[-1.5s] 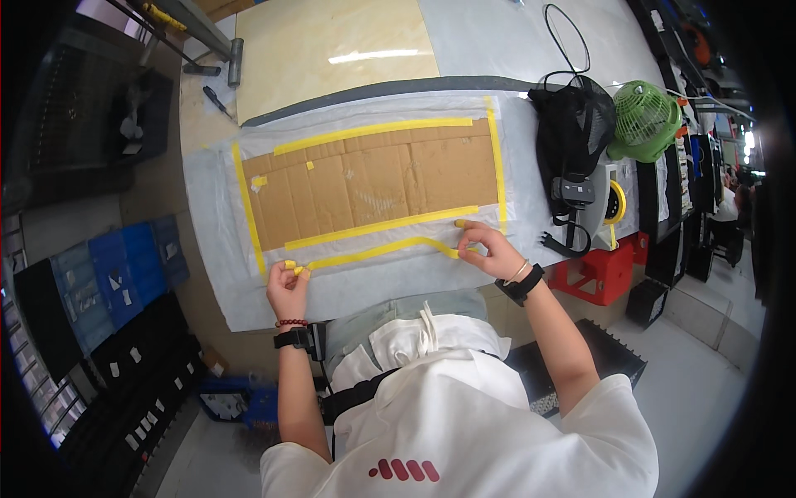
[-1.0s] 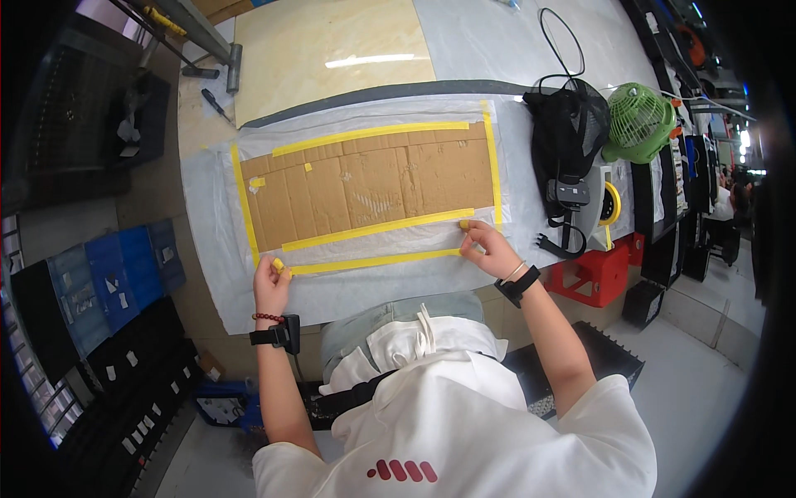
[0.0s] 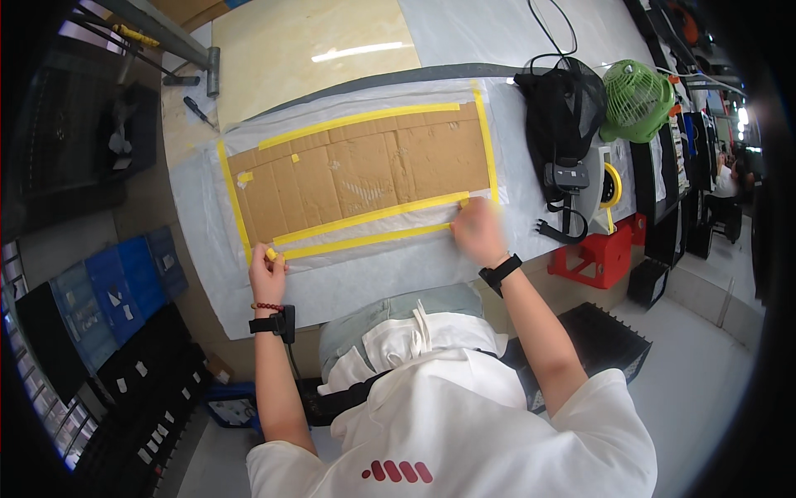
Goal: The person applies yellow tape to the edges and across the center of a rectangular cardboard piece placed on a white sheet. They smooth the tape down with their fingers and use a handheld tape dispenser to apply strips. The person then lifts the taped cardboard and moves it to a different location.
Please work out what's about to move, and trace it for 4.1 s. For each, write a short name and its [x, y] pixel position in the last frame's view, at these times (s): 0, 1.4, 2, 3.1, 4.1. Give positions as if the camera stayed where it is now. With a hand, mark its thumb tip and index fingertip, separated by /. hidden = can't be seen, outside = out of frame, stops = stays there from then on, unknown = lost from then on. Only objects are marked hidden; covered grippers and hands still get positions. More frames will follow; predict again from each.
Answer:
yellow tape strip: [364, 240] [366, 234] [362, 236] [403, 227] [405, 228]
left hand: [279, 253]/[273, 254] [281, 252]/[267, 249] [277, 251]/[258, 247] [301, 279]/[273, 253] [252, 274]/[223, 260]
right hand: [455, 226]/[460, 223] [449, 218]/[470, 210] [426, 252]/[429, 218] [437, 236]/[452, 202] [490, 228]/[507, 200]

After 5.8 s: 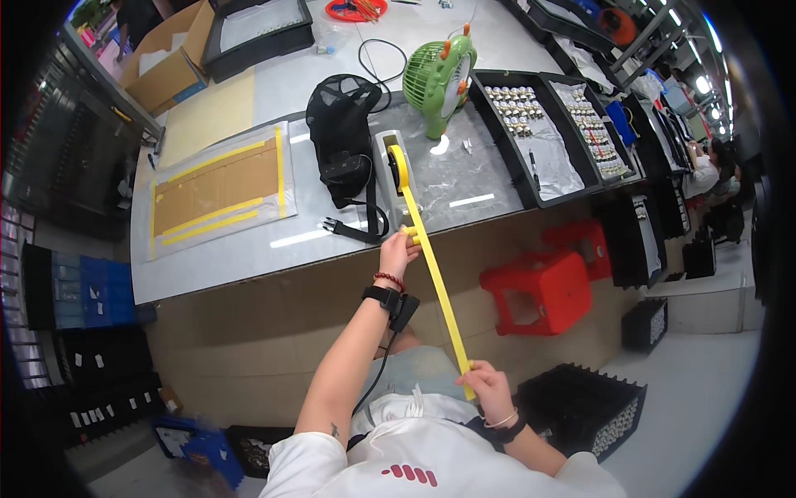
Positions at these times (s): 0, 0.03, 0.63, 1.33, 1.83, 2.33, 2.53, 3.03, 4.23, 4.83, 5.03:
yellow tape strip: [444, 305] [444, 307] [420, 314] [383, 356] [286, 254] [202, 194] [207, 171] [225, 186] [227, 190] [229, 204] [228, 203]
left hand: [403, 227]/[415, 230] [402, 225]/[415, 230] [415, 232]/[420, 233] [191, 281]/[177, 266] [115, 259]/[115, 250] [115, 206]/[116, 200] [148, 180]/[151, 174] [180, 199]/[181, 195] [181, 207]/[182, 205] [181, 220]/[181, 218] [181, 219]/[179, 219]
right hand: [467, 376]/[457, 381] [464, 379]/[455, 383] [430, 363]/[428, 368] [384, 365]/[379, 332] [291, 259]/[291, 257] [253, 179]/[255, 178] [272, 166]/[276, 161] [280, 168]/[280, 167] [286, 171]/[287, 169] [291, 183]/[290, 181] [291, 183]/[289, 182]

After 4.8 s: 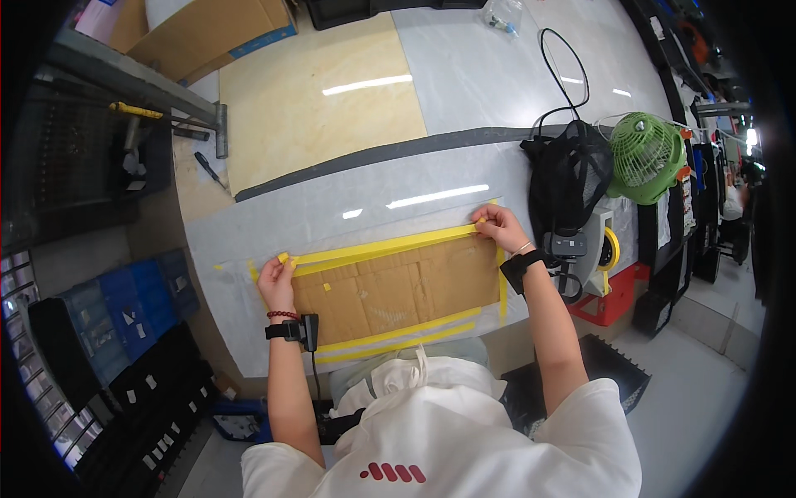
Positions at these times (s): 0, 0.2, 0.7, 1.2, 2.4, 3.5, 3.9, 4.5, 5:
left hand: [289, 262]/[284, 256] [290, 262]/[286, 261] [294, 262]/[291, 264] [295, 265]/[291, 267] [307, 262]/[298, 259] [300, 253]/[287, 251] [292, 259]/[283, 257] [290, 268]/[282, 260] [254, 279]/[250, 264]
right hand: [478, 226]/[475, 222] [477, 226]/[473, 223] [476, 226]/[469, 226] [475, 227]/[465, 226] [387, 285]/[388, 246] [324, 301]/[305, 265] [324, 303]/[301, 265] [324, 299]/[303, 266] [321, 298]/[302, 266]

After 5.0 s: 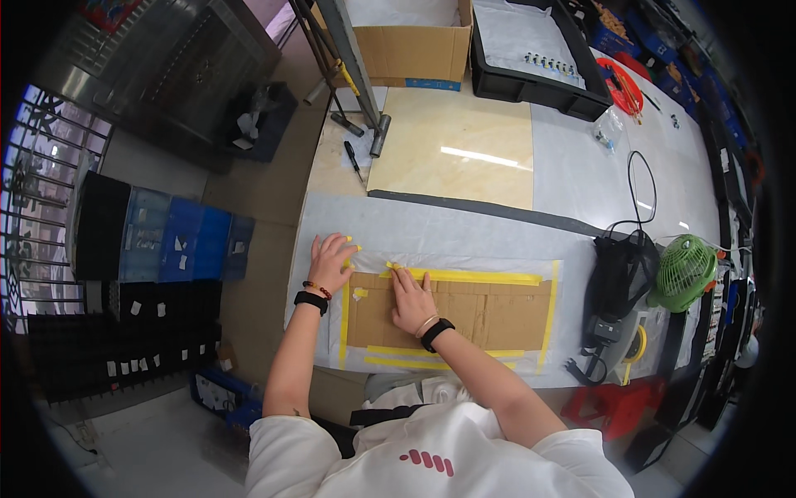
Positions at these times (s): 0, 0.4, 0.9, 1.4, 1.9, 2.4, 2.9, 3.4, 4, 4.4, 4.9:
cardboard taped to white sheet: [449, 315] [449, 315] [449, 315] [449, 315] [449, 315] [449, 315] [449, 315] [450, 305] [446, 310] [445, 312] [424, 312]
left hand: [348, 264]/[354, 250] [348, 262]/[353, 260] [348, 270]/[352, 266] [353, 267]/[356, 255] [394, 305]/[389, 270] [415, 303]/[407, 270] [392, 301]/[383, 270] [305, 339]/[290, 336] [329, 352]/[323, 348] [334, 353]/[329, 352] [339, 358]/[337, 355]
right hand: [399, 305]/[396, 272] [399, 306]/[392, 277] [385, 295]/[381, 272] [380, 292]/[375, 267] [487, 293]/[509, 265] [479, 294]/[497, 266] [521, 292]/[535, 268] [522, 382]/[543, 358] [490, 382]/[495, 358] [434, 364]/[421, 346] [358, 235]/[342, 223]

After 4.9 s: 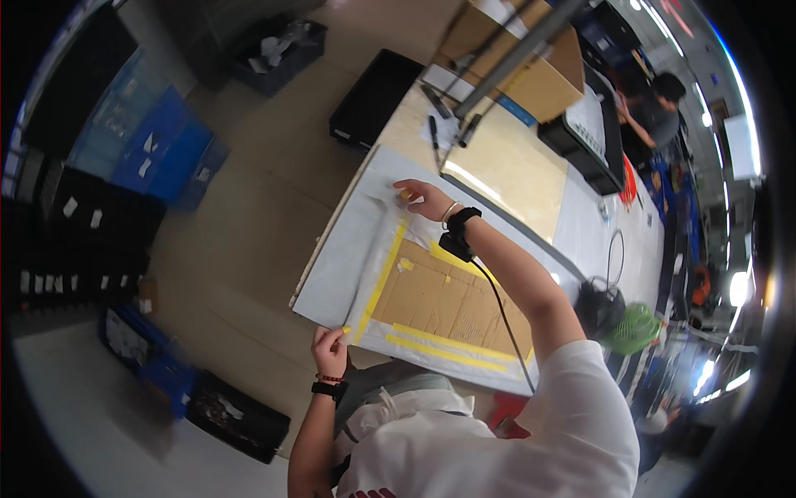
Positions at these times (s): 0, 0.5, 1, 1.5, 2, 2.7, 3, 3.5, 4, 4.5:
yellow tape strip: hidden hidden hidden hidden hidden [564, 388] [563, 397] [532, 432] [549, 435] [471, 444]
left hand: [342, 337]/[343, 333] [352, 351]/[356, 346] [355, 350]/[353, 347] [354, 343]/[350, 335] [345, 347]/[340, 331] [532, 411]/[535, 405] [545, 403]/[548, 393] [558, 394]/[557, 394] [574, 410]/[576, 404] [415, 464]/[381, 455]
right hand: [412, 210]/[397, 191] [417, 220]/[404, 219] [420, 245]/[408, 226] [396, 268]/[383, 235] [478, 294]/[485, 259] [570, 378]/[561, 379] [570, 414]/[564, 415] [506, 463]/[500, 464] [515, 465]/[511, 463] [523, 425]/[522, 419]

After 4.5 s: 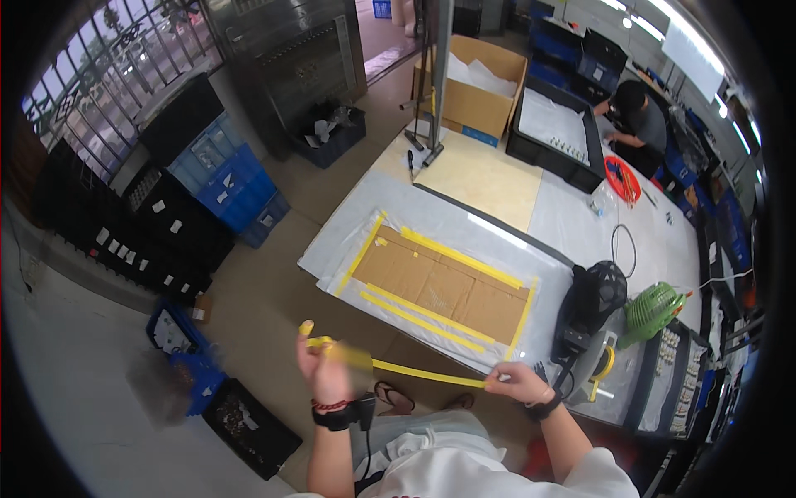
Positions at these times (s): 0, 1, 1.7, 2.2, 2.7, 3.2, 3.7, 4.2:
yellow tape strip: [404, 370] [343, 242] [370, 257] [373, 261] [367, 254] [376, 263] stops
left hand: [330, 346]/[306, 326] [306, 286]/[309, 287] [336, 303]/[333, 304] [342, 307]/[338, 311] [344, 309]/[339, 314] [349, 315]/[344, 322] stops
right hand: [488, 388]/[488, 383] [376, 196]/[376, 199] [401, 207]/[401, 209] [401, 212]/[402, 214] [388, 198]/[388, 201] [398, 213]/[401, 215] [396, 218]/[400, 217] [397, 217]/[406, 206]

